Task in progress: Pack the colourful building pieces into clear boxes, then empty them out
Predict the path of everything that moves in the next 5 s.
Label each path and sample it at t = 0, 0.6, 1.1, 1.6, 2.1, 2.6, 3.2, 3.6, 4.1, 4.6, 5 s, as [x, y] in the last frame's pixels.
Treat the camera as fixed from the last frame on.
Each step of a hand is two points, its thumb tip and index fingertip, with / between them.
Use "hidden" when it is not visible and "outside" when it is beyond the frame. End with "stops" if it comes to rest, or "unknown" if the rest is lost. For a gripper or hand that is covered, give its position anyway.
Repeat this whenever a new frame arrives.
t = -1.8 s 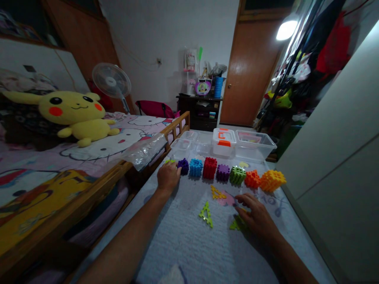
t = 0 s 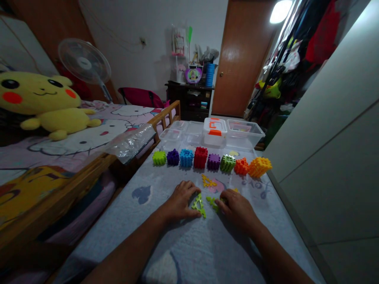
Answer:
lime green triangle piece: [199, 206] [201, 202] [198, 202] [200, 202] [201, 202] [201, 204] [200, 205] [200, 213] [156, 158] [160, 154] [160, 154]
lime green triangle piece: [213, 204] [210, 196] [200, 200] [202, 201] [202, 201] [202, 203] [201, 204] [201, 211] [156, 156] [160, 152] [160, 152]
left hand: [200, 218]/[201, 194] [204, 219]/[202, 187] [204, 219]/[203, 189] [205, 213]/[204, 188] [200, 212]/[199, 193] [198, 205]/[201, 197] [196, 196]/[198, 200] [192, 205]/[190, 208] [151, 165]/[154, 163] [153, 158]/[154, 157] [154, 158]/[153, 157]
right hand: [218, 200]/[220, 203] [215, 204]/[213, 197] [206, 211]/[203, 201] [211, 214]/[206, 204] [211, 214]/[206, 207] [212, 214]/[207, 210] [213, 214]/[208, 210] [214, 213]/[209, 211] [217, 210]/[210, 209] stops

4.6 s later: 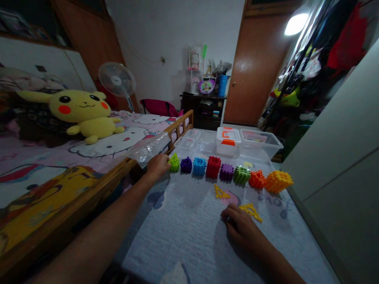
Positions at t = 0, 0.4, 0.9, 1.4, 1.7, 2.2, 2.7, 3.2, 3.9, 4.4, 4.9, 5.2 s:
yellow triangle piece: [220, 193] [220, 193] [220, 193] [224, 195] [225, 209] [226, 211] [229, 203] [223, 210] [226, 209] [227, 213] stops
yellow triangle piece: [251, 211] [251, 211] [250, 209] [241, 208] [241, 209] [238, 206] [242, 200] [237, 200] [229, 209] [229, 212] stops
left hand: [168, 165]/[169, 164] [169, 165]/[168, 163] [209, 202]/[210, 194] [220, 196]/[223, 194] [219, 211]/[226, 202] [221, 215]/[224, 200] [224, 204]/[223, 207] [221, 201]/[216, 208] [225, 226]/[218, 210] [217, 208]/[231, 201] [222, 207]/[231, 207] [226, 208]/[230, 209]
right hand: [232, 225]/[224, 223] [234, 225]/[225, 221] [255, 213]/[252, 204] [248, 210]/[240, 206] [248, 211]/[246, 204] [239, 213]/[238, 204] [243, 207]/[241, 199] [238, 207]/[237, 200] [231, 216]/[230, 208] [233, 219]/[229, 213] [238, 223]/[235, 215] [240, 220]/[239, 222]

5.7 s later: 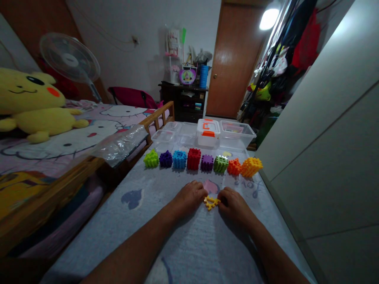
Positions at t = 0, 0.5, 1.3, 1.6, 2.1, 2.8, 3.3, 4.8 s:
yellow triangle piece: [211, 204] [235, 178] [253, 162] [253, 162] hidden hidden hidden hidden
yellow triangle piece: [212, 203] [236, 178] [254, 161] [254, 161] hidden hidden hidden hidden
left hand: [206, 198]/[206, 200] [200, 195]/[207, 182] [198, 195]/[205, 182] [199, 195]/[205, 182] [196, 191]/[198, 192] [191, 182]/[194, 183] [160, 141]/[168, 139] unknown
right hand: [222, 202]/[219, 205] [245, 183]/[244, 183] [262, 168]/[264, 168] [259, 170]/[263, 164] [225, 190]/[222, 187] [219, 191]/[216, 193] stops

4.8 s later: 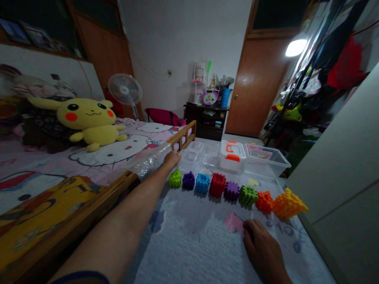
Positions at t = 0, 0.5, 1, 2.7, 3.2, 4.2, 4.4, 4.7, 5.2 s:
stack of lime green pieces: [175, 179] [175, 179] [175, 179] [178, 181] [179, 185] [205, 225] stops
small open clear box: hidden [181, 149] [195, 207] [202, 220] stops
right hand: [247, 231]/[244, 231] [247, 230]/[244, 231] [245, 226]/[243, 229] [239, 221]/[235, 220] stops

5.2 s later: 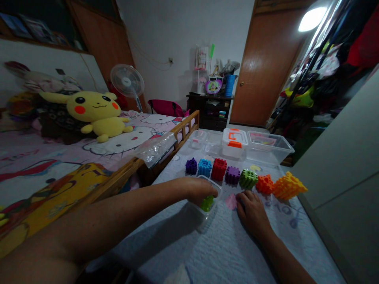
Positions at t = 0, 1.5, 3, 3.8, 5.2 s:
stack of lime green pieces: [207, 203] [168, 182] [163, 179] stops
small open clear box: [205, 200] [165, 186] [157, 175] stops
left hand: [200, 206]/[213, 203] [160, 197]/[169, 195] [208, 186]/[207, 190] [194, 165]/[198, 169] unknown
right hand: [239, 201]/[235, 201] [238, 201]/[235, 201] [238, 202]/[235, 201] [218, 150]/[214, 149] [211, 196]/[208, 198]

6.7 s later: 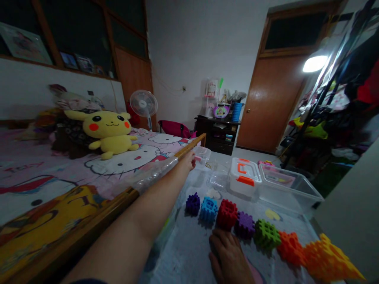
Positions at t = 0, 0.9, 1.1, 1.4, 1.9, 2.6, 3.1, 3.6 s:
stack of lime green pieces: [157, 225] [157, 225] [157, 225] [157, 225] hidden hidden [183, 185] [185, 185]
small open clear box: [149, 225] [149, 225] [149, 225] [151, 234] hidden hidden [181, 185] [183, 185]
clear lidded box with pink latches: [201, 155] [202, 275] stops
left hand: [195, 150]/[195, 152] outside [160, 269]/[144, 258] [163, 246]/[135, 226] unknown
right hand: [216, 254]/[208, 241] [224, 253]/[219, 251] [223, 255]/[217, 254] [223, 256]/[219, 259] [222, 256]/[217, 257] [222, 257]/[217, 257] [221, 256]/[215, 254] [222, 256]/[219, 262]

